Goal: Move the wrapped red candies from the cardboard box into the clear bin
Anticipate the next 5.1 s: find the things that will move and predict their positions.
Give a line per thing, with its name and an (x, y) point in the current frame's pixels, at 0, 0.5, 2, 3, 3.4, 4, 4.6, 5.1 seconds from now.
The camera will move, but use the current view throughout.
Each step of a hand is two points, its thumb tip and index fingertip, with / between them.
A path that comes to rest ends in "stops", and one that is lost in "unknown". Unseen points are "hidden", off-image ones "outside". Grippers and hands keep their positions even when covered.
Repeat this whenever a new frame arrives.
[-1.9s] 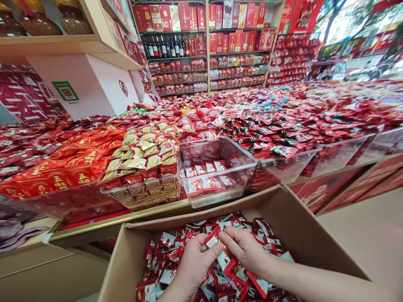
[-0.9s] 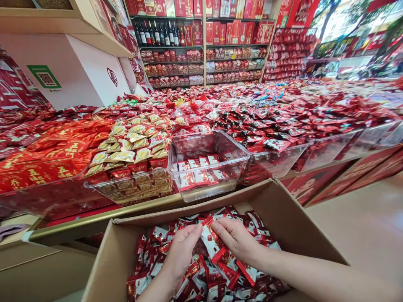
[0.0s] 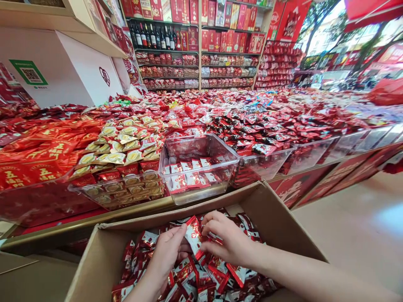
red and white wrapped candy: (195, 237) (195, 224) hidden hidden hidden hidden hidden hidden
red and white wrapped candy: hidden hidden hidden (197, 237) (202, 233) (200, 233) (198, 233) (202, 245)
left hand: (191, 224)/(194, 234) (179, 218)/(192, 228) (195, 261)/(197, 259) (204, 237)/(194, 211) (203, 234)/(207, 229) (190, 268)/(192, 260) (197, 235)/(193, 242) (200, 235)/(205, 240)
right hand: (203, 250)/(205, 239) (212, 242)/(210, 243) (205, 179)/(203, 180) (200, 226)/(208, 238) (208, 220)/(213, 234) (223, 236)/(226, 234) (204, 234)/(200, 223) (204, 233)/(210, 233)

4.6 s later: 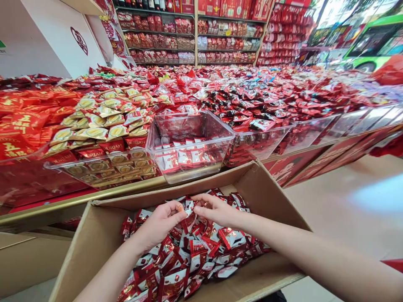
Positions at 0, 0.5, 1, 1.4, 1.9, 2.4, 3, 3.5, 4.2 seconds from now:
red and white wrapped candy: (189, 210) (192, 220) (188, 209) (190, 209) stops
left hand: (187, 211)/(184, 218) (190, 212)/(195, 216) (193, 215)/(192, 211) (188, 206)/(185, 194) (196, 215)/(197, 203) (196, 213)/(201, 206) (195, 211)/(199, 203) (194, 209)/(197, 201) (193, 207)/(198, 204)
right hand: (194, 211)/(191, 201) (194, 210)/(201, 210) (196, 205)/(199, 203) (200, 209)/(198, 201) (196, 201)/(201, 205) (197, 202)/(198, 205) (196, 201)/(205, 205) (195, 206)/(201, 203) (195, 228)/(193, 215)

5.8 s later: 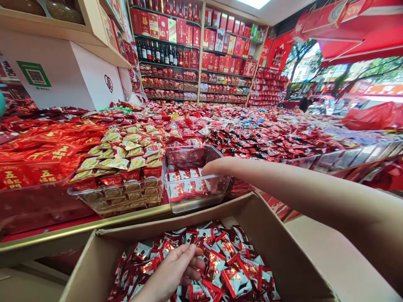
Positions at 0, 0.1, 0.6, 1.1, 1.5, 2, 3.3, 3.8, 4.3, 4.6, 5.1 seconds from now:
red and white wrapped candy: hidden hidden hidden hidden (199, 245) (196, 239) (177, 177) (173, 177) hidden hidden hidden
red and white wrapped candy: hidden hidden hidden hidden hidden hidden hidden hidden hidden (192, 248) (195, 241)
left hand: (196, 245)/(201, 256) (196, 246)/(201, 258) (193, 301)/(193, 291) (200, 280)/(199, 288) (196, 240)/(195, 246) (198, 239)/(193, 234) (190, 244)/(189, 245) unknown
right hand: (210, 193)/(212, 188) (205, 189)/(209, 186) (195, 171)/(198, 169) (212, 294)/(199, 265) (202, 248)/(206, 251) (202, 245)/(209, 250) (181, 173)/(182, 176) (176, 174)/(180, 173) (197, 270)/(192, 267) (198, 261)/(198, 255) (200, 243)/(202, 243)

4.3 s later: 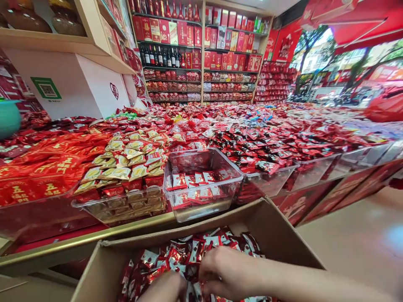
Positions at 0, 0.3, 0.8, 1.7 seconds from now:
red and white wrapped candy: hidden (199, 262) (203, 254) (204, 271)
right hand: (205, 291)/(201, 286) (206, 279)/(207, 269) (208, 258)/(210, 256) (217, 269)/(213, 257)

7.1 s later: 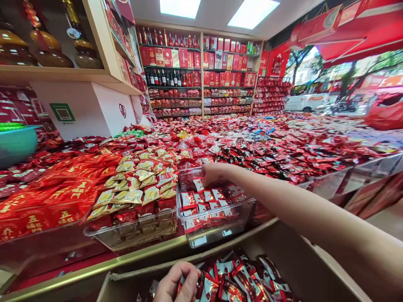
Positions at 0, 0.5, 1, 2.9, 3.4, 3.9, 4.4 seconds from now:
red and white wrapped candy: (198, 184) (223, 277) (221, 283) (203, 181) (202, 196) hidden hidden
right hand: (206, 191)/(204, 184) (238, 300)/(231, 278) (237, 290)/outside (207, 181)/(212, 185) (206, 197)/(209, 199) (206, 189)/(206, 189) outside/(209, 296)

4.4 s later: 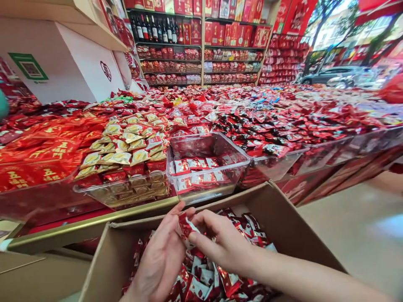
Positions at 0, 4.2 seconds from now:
right hand: (190, 246)/(190, 239) (221, 258)/(218, 248)

